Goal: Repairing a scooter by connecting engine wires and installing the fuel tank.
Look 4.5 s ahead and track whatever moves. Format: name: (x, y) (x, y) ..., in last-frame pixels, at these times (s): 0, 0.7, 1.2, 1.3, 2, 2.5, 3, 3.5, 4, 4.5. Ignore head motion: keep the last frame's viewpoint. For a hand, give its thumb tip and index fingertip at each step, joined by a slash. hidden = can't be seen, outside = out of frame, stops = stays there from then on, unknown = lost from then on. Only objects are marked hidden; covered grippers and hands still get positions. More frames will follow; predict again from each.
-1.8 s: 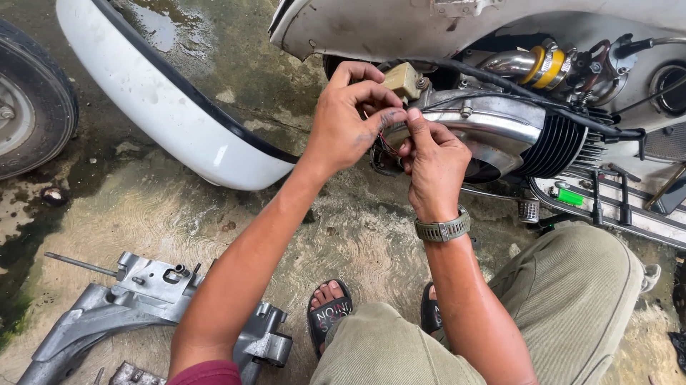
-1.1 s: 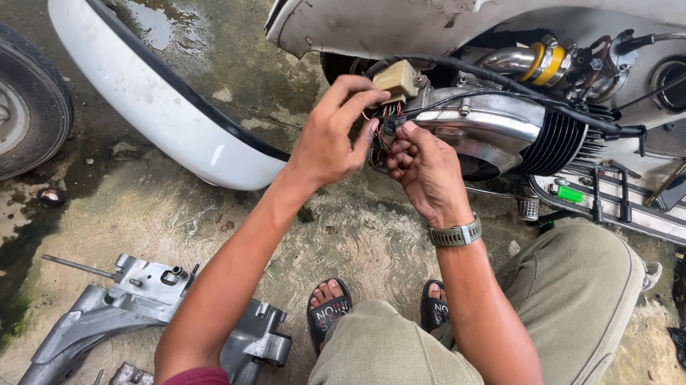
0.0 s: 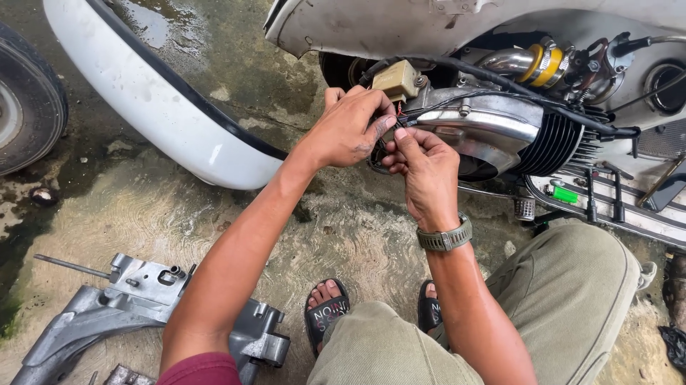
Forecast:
left hand: (393, 121)/(389, 121) (395, 121)/(397, 110) (395, 108)/(397, 110) (396, 111)/(398, 112) (398, 120)/(392, 108) (388, 112)/(394, 95) (392, 124)/(400, 107) (392, 129)/(389, 129) (396, 132)/(389, 134) (391, 141)/(390, 139)
right hand: (398, 130)/(398, 134) (399, 116)/(390, 133) (394, 117)/(388, 140) (394, 119)/(389, 140) (412, 117)/(407, 121) (410, 119)/(405, 128) (410, 119)/(404, 129) (409, 118)/(403, 129) (410, 118)/(403, 128) (411, 122)/(400, 132)

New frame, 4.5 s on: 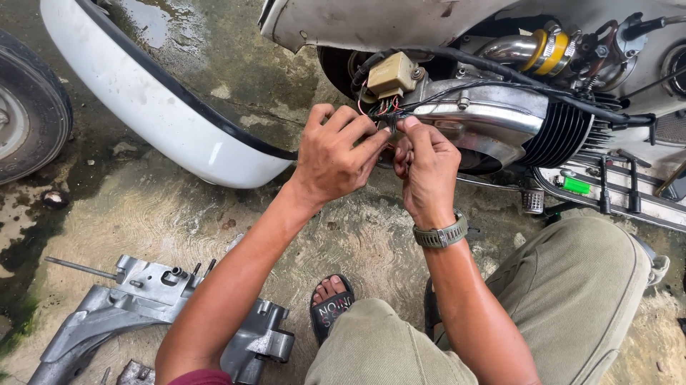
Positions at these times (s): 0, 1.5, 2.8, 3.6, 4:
left hand: (387, 137)/(386, 135) (361, 105)/(372, 93) (394, 125)/(399, 133) (372, 112)/(375, 114) (391, 115)/(392, 114)
right hand: (408, 117)/(398, 128) (404, 126)/(398, 130) stops

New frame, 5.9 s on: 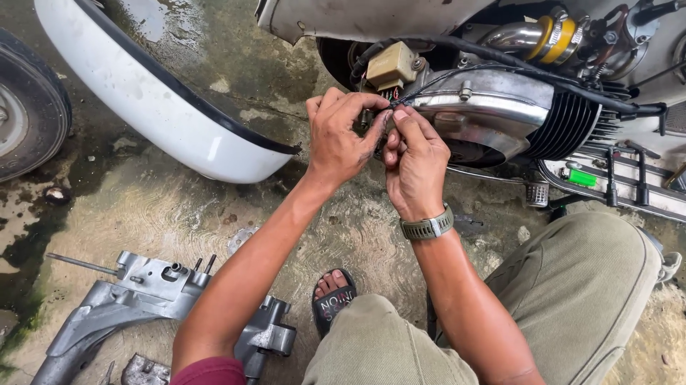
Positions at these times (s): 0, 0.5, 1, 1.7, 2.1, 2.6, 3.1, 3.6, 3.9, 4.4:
bundle of thin coloured engine wires: (392, 102) (389, 103) (393, 102) (394, 100) (399, 103) (389, 104) (387, 106) (393, 107) (389, 103) (364, 104)
left hand: (388, 112)/(386, 107) (376, 118)/(382, 99) (385, 108)/(384, 106) (390, 103)/(388, 100) (390, 104)/(391, 99) (386, 90)/(385, 90) (391, 109)/(380, 87) (388, 90)/(381, 90) (387, 94)/(378, 76) (362, 126)/(379, 130)
right hand: (399, 114)/(400, 107) (391, 113)/(391, 113) (404, 111)/(400, 111) (406, 103)/(403, 111) (412, 102)/(401, 113) (482, 108)/(454, 114) (610, 112)/(571, 123) outside outside outside/(678, 164)

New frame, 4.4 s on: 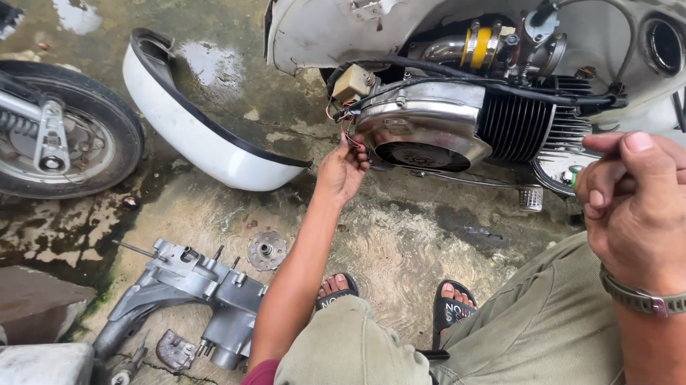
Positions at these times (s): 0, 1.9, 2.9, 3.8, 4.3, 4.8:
left hand: (343, 136)/(359, 140) outside outside outside outside (664, 17)/outside
right hand: (633, 138)/(593, 146) outside (626, 116)/(630, 103) outside/(674, 149) outside outside

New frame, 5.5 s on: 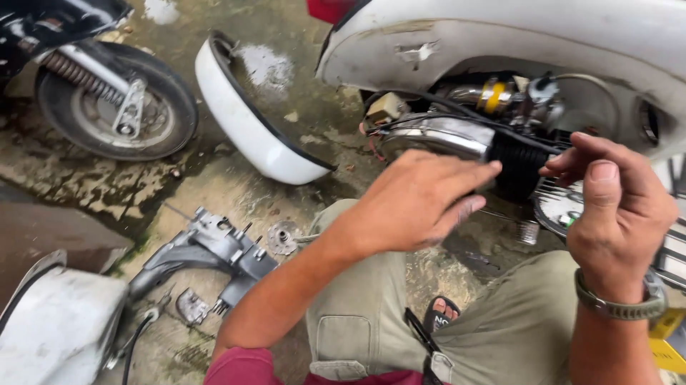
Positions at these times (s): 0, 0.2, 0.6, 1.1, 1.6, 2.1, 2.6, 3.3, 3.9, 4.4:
white fuel tank with stickers: (59, 326) (59, 326) (59, 326) (59, 326) (59, 326) (59, 326) (55, 342) outside hidden hidden
left hand: (483, 204)/(502, 170) (381, 144)/(393, 105) (233, 116)/(267, 100) (116, 364)/(155, 335) outside outside outside outside unknown
right hand: (605, 161)/(581, 140) (571, 153)/(546, 118) (448, 65)/(427, 61) outside outside outside (63, 266)/(78, 269) outside unknown

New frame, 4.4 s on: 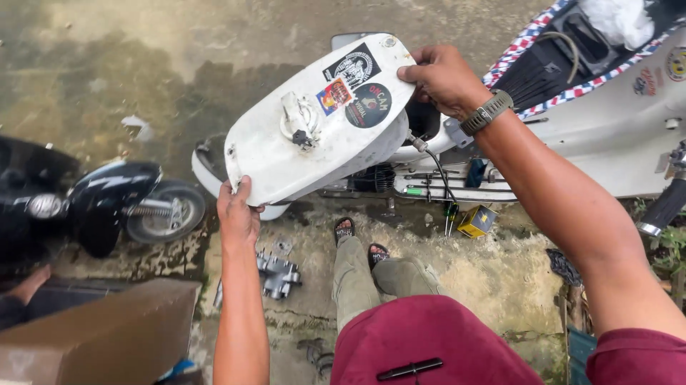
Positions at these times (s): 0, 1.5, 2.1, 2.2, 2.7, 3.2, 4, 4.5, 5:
white fuel tank with stickers: (318, 123) (340, 78) (343, 77) (344, 71) (347, 66) (347, 57) (352, 52) stops
left hand: (246, 179)/(241, 174) (280, 105)/(279, 109) (344, 90)/(317, 58) (359, 96)/(341, 56) (361, 92)/(350, 68) (360, 84)/(346, 66) (363, 88)/(349, 56) (368, 84)/(352, 55) (369, 86)/(354, 57)
right hand: (398, 74)/(400, 70) (397, 56)/(400, 58) (399, 53)/(402, 57) (399, 53)/(402, 56) (424, 98)/(426, 107) (421, 145)/(425, 147) (410, 136)/(418, 138) (407, 137)/(414, 137) (408, 139)/(413, 142)

